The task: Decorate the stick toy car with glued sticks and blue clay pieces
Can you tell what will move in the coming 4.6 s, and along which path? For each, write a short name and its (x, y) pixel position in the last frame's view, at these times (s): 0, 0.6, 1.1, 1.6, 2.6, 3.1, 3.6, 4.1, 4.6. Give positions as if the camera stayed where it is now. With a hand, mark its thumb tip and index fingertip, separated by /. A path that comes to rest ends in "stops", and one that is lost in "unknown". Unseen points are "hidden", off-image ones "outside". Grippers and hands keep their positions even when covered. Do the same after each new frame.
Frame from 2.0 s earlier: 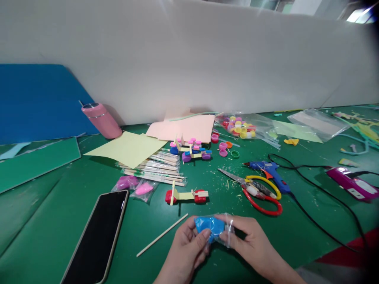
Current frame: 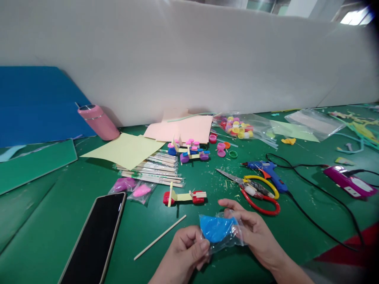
clear bag of blue clay: (219, 230) (203, 238) (200, 236) (200, 233) (198, 236) (196, 234) (200, 230) (210, 248) (217, 263)
small blue clay piece: hidden hidden (220, 225) (228, 216) (227, 208) (225, 211) (224, 209) (224, 210) (218, 214)
thin wooden stick: (160, 237) (160, 237) (160, 237) (160, 237) (160, 237) (160, 237) (160, 237) (147, 266) (162, 244)
left hand: (209, 239)/(203, 250) (206, 229)/(201, 234) (204, 227)/(199, 229) (201, 227)/(194, 225) (198, 229)/(193, 227) (195, 224)/(194, 225) (201, 229)/(184, 206) (197, 234)/(175, 214) (216, 244)/(222, 242)
right hand: (232, 229)/(225, 224) (217, 242)/(212, 240) (220, 231)/(216, 231) (234, 214)/(229, 212) (224, 219)/(224, 208) (218, 226)/(220, 213) (221, 227)/(220, 206) (223, 233)/(220, 208) (216, 232)/(214, 208)

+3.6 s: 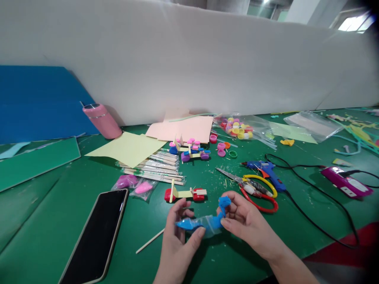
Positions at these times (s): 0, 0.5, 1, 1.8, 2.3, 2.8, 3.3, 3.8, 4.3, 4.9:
clear bag of blue clay: (200, 225) (210, 241) (216, 254) (206, 269) (177, 257) (143, 244) (175, 225) (164, 228) (165, 225) (165, 222)
thin wooden stick: (158, 236) (150, 258) (164, 238) (164, 238) (177, 213) (156, 211) hidden hidden hidden hidden
stick toy car with red wheels: (185, 194) (185, 194) (185, 194) (185, 194) (185, 194) (185, 194) (191, 199) (200, 200) stops
left hand: (202, 223)/(185, 201) (198, 228)/(177, 209) (216, 238)/(221, 236) (204, 248)/(203, 241) (177, 237)/(178, 229) (141, 227)/(145, 216) (167, 210)/(167, 203) (158, 212)/(160, 201) unknown
right hand: (221, 220)/(220, 202) (222, 226)/(220, 204) (215, 226)/(214, 204) (223, 204)/(219, 196) (224, 210)/(220, 199) stops

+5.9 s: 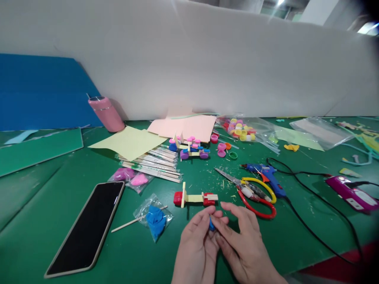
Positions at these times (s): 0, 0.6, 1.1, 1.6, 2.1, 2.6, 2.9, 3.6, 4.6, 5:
small blue clay piece: (211, 225) (214, 229) (216, 225) (217, 221) (219, 216) (223, 216) (232, 211) hidden hidden (218, 206)
left hand: (211, 215)/(213, 208) (214, 222)/(217, 215) (214, 203)/(219, 209) (227, 205)/(231, 223) (222, 200)/(227, 198) (220, 200)/(231, 196) (233, 210)/(239, 208) (223, 199)/(227, 196) (216, 203)/(223, 195) (216, 195)/(227, 200)
right hand: (222, 233)/(211, 214) (253, 194)/(242, 193) (252, 207)/(224, 197) (254, 209)/(219, 201) (252, 212)/(227, 197) (232, 218)/(222, 210) (240, 215)/(231, 208) (228, 214)/(221, 210) (251, 232)/(231, 206) (247, 227)/(232, 205)

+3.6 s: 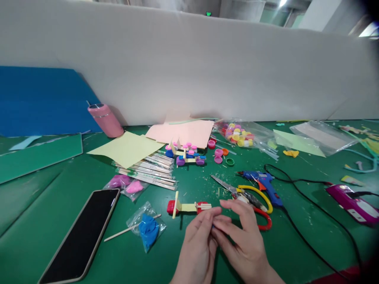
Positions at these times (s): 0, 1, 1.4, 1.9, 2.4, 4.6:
left hand: (214, 212)/(219, 209) (208, 215)/(216, 206) (208, 207)/(219, 212) (220, 217)/(232, 211) (219, 211)/(237, 204) unknown
right hand: (220, 227)/(213, 223) (241, 249)/(222, 220) (238, 243)/(223, 219) (215, 221)/(214, 184) (207, 238)/(213, 190) (247, 216)/(250, 179)

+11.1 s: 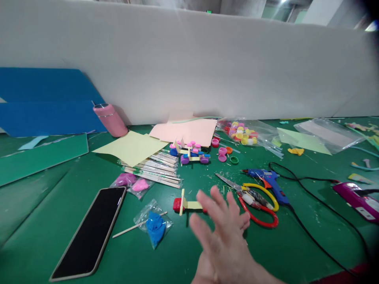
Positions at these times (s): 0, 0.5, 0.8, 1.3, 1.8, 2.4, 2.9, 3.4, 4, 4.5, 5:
small blue clay piece: hidden (220, 244) (214, 237) (205, 226) (211, 228) (212, 225) (211, 229) (212, 231) (217, 234) (211, 236) (212, 243)
right hand: (191, 265)/(188, 224) (193, 258)/(197, 200) unknown

